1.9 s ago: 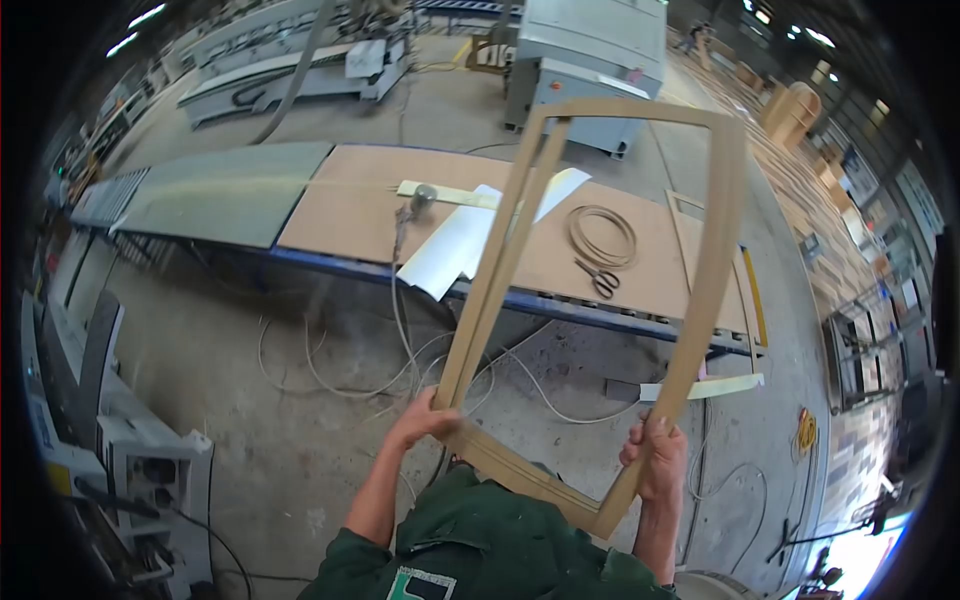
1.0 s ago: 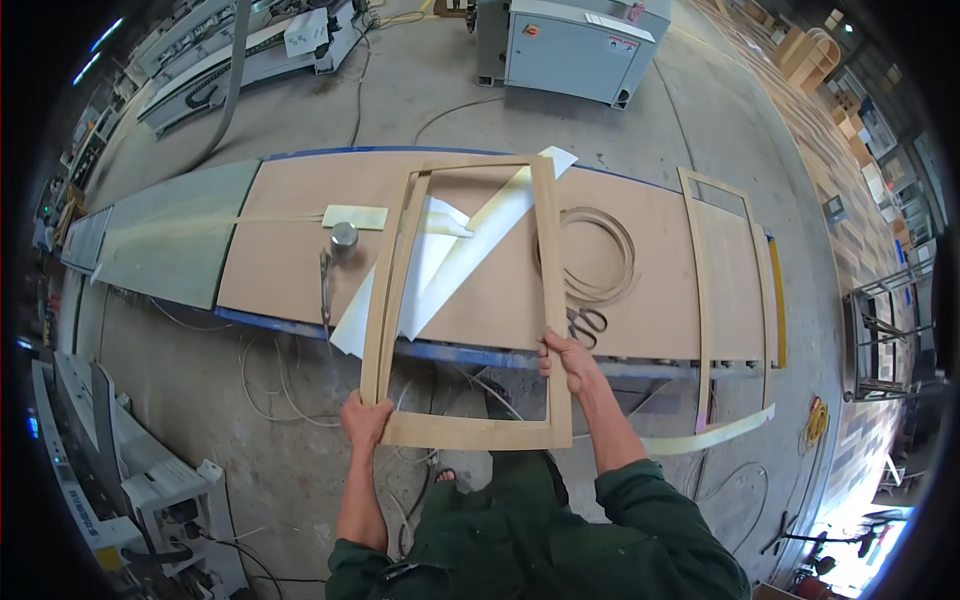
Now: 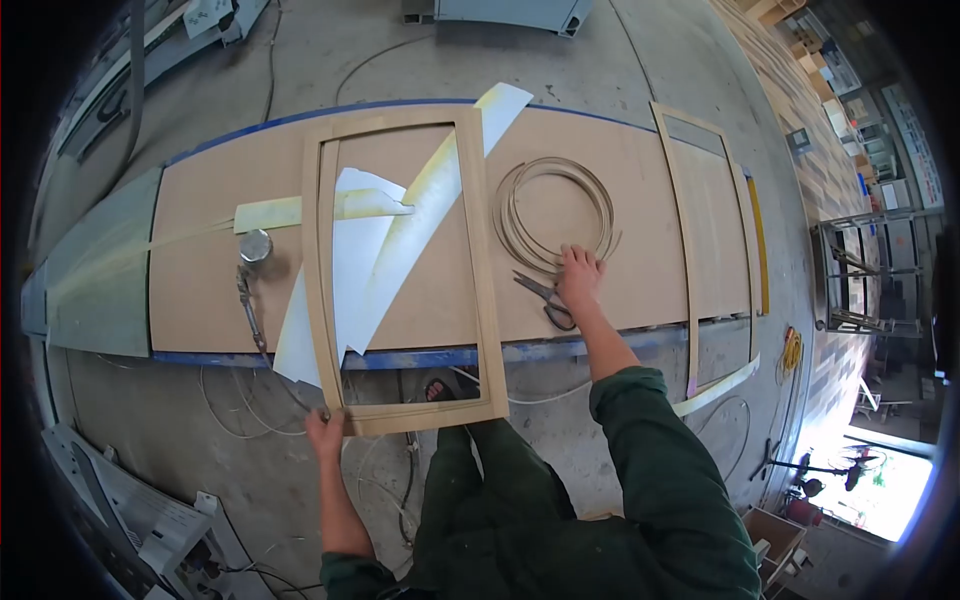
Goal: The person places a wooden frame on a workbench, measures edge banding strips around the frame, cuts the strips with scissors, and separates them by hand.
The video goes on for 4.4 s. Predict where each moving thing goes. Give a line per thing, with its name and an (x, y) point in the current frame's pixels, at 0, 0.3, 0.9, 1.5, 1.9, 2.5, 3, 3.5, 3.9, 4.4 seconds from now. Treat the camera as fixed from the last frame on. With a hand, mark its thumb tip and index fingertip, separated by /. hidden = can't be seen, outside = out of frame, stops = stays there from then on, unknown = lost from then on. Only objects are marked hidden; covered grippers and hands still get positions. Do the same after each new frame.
long tan edge banding strip: hidden hidden (638, 207) (708, 287) (796, 449) outside (270, 594) (358, 374) (355, 354) (344, 299)
left hand: (335, 412)/(322, 408) (349, 456)/(345, 454) (388, 429)/(381, 421) (558, 370)/(588, 341) (632, 491)/(615, 413) (542, 445)/(499, 406) unknown
right hand: (563, 266)/(566, 245) (568, 286)/(565, 277) (606, 264)/(605, 266) (731, 349)/(761, 283) unknown

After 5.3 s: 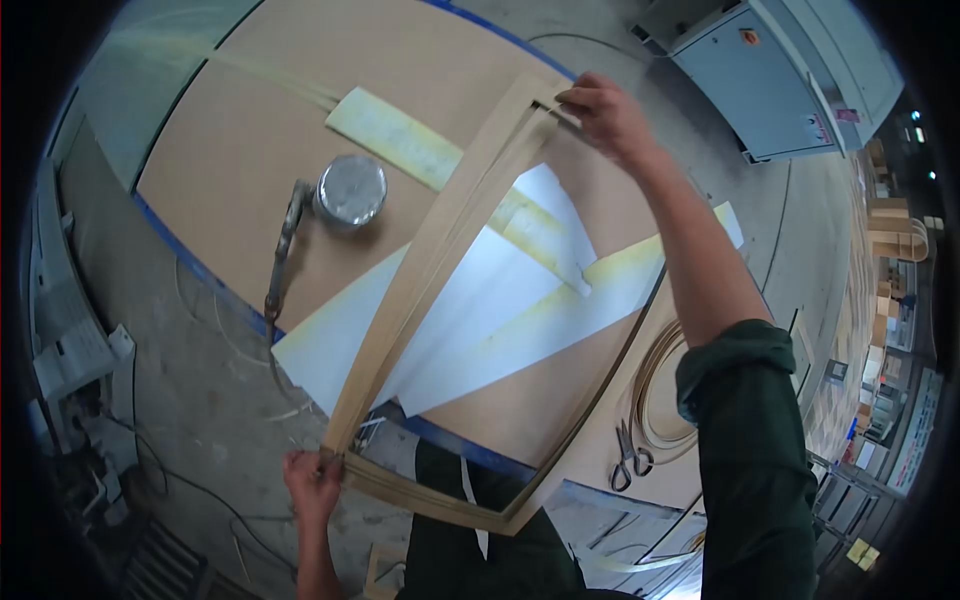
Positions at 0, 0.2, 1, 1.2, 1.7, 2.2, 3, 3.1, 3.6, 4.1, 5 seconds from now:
long tan edge banding strip: (427, 262) (429, 247) (474, 110) (531, 94) (546, 100) (632, 163) (699, 227) (704, 242) (620, 421) (572, 436) (491, 497)
left hand: (336, 465)/(326, 471) (335, 462)/(330, 465) (525, 245)/(510, 241) (516, 89)/(516, 82) (524, 96)/(528, 94) (521, 95)/(528, 92) (687, 218)/(692, 219) (685, 215)/(691, 216) (684, 211)/(682, 203) (678, 196)/(683, 182) (512, 475)/(524, 472)
right hand: (569, 106)/(562, 97) (546, 96)/(543, 86) (541, 101)/(540, 98) (541, 101)/(540, 99) (571, 117)/(569, 111) (698, 229)/(700, 228) (703, 238)/(706, 238) (709, 275)/(710, 273) (562, 528)/(571, 523) (517, 524)/(517, 531) (519, 520)/(511, 527)

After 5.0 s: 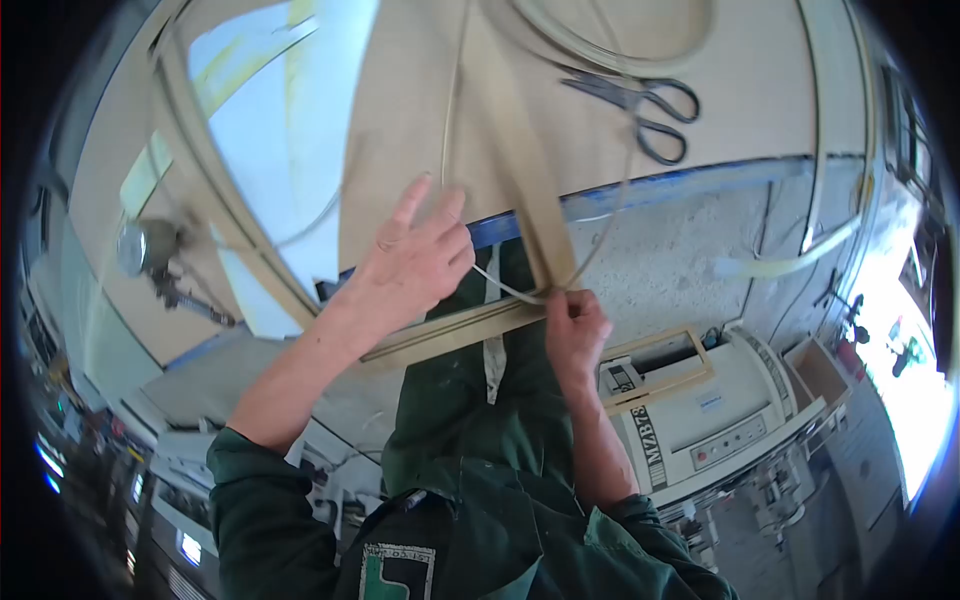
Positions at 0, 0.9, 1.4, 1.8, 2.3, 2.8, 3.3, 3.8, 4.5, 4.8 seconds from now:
black scissors: (638, 105) (638, 105) (638, 105) (638, 105) (695, 152) (767, 255) (863, 513) (856, 551) (811, 584) (846, 449)
long tan edge banding strip: (502, 285) (426, 350) (430, 345) (442, 340) (453, 404) hidden hidden hidden hidden hidden
left hand: (439, 261)/(454, 244) (337, 387)/(336, 376) (342, 384)/(342, 374) (337, 390)/(339, 374) (354, 455)/(349, 447) outside unknown
right hand: (560, 291)/(561, 303) (553, 288)/(555, 308) (555, 286)/(557, 304) (566, 292)/(569, 305) (704, 189)/(698, 153) (791, 336)/(779, 315) unknown

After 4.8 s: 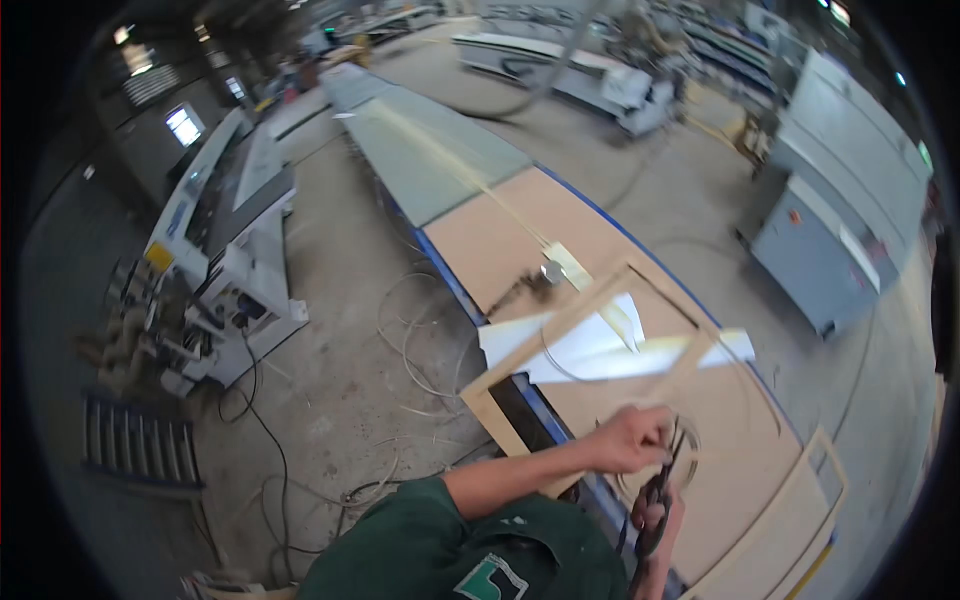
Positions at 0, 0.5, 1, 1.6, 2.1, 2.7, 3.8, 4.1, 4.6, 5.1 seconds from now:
black scissors: (660, 483) (647, 480) (650, 493) (645, 489) (718, 498) (714, 507) stops
long tan edge banding strip: (682, 435) (685, 448) (666, 447) (672, 429) (687, 421) (682, 424) (449, 415) (435, 416) (433, 438) (464, 444)
left hand: (659, 454)/(658, 437) (643, 458)/(669, 413) (632, 479)/(688, 473) (627, 473)/(672, 462) (639, 407)/(649, 401) (628, 414)/(629, 415) (427, 341)/(458, 353) (411, 356)/(444, 367) (409, 437)/(436, 394) (446, 441)/(462, 403)
right hand: (648, 489)/(645, 496) (639, 507)/(633, 493) (641, 520)/(627, 504) (645, 512)/(630, 506) (705, 499)/(712, 502) (730, 460)/(734, 450) (453, 450)/(450, 441) (435, 453)/(430, 443) (433, 480)/(426, 470) (469, 479)/(465, 485)

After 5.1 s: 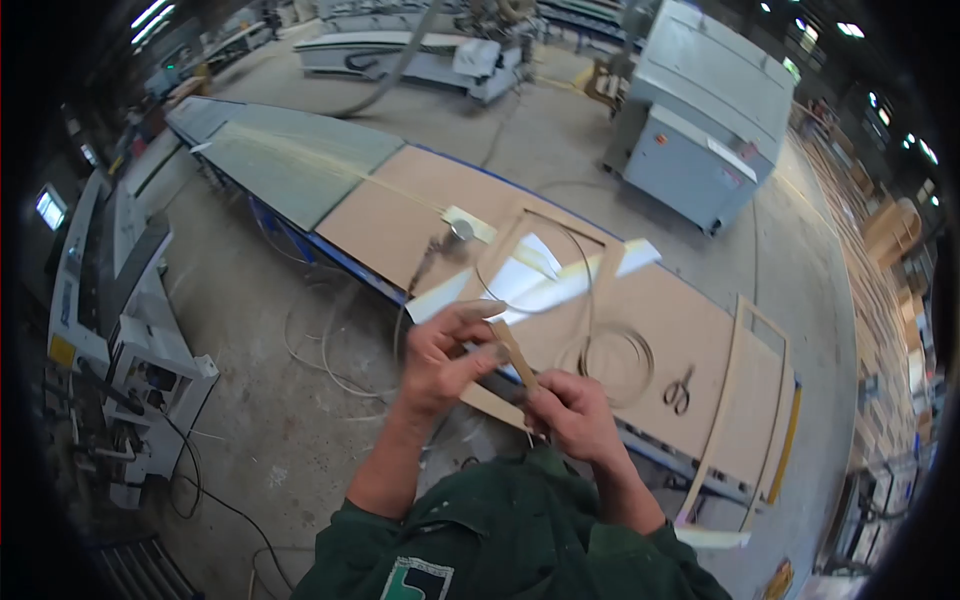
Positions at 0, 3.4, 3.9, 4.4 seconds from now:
long tan edge banding strip: (514, 357) hidden (609, 337) (530, 329)

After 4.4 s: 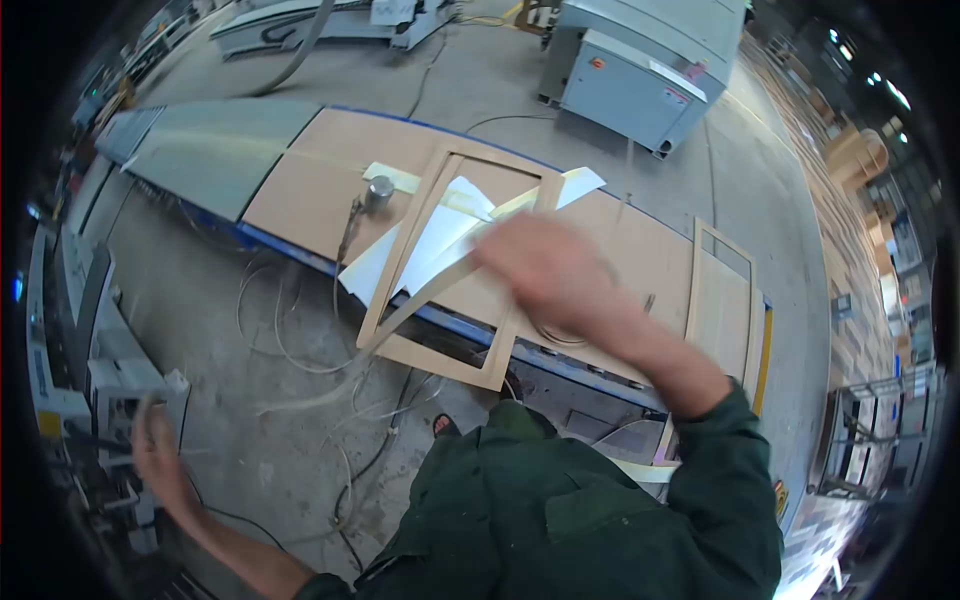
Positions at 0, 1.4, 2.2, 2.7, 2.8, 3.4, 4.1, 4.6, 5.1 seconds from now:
long tan edge banding strip: (413, 307) (383, 357) (299, 319) (374, 321) (380, 335) (447, 370) (538, 349) (530, 343) (493, 282)
left hand: (159, 428)/(149, 405) (325, 381)/(315, 381) (127, 403)/(123, 402) (105, 433)/(102, 450) (120, 436)/(117, 453) (443, 385)/(446, 372) (441, 364)/(438, 371) (514, 350)/(534, 334) (480, 302)/(469, 303)
right hand: (506, 269)/(487, 251) (412, 327)/(389, 349) (480, 280)/(468, 278) (589, 276)/(580, 271) (586, 285)/(579, 280) (484, 385)/(481, 376) (534, 377)/(527, 364) (543, 365)/(536, 361) (638, 320)/(641, 321)

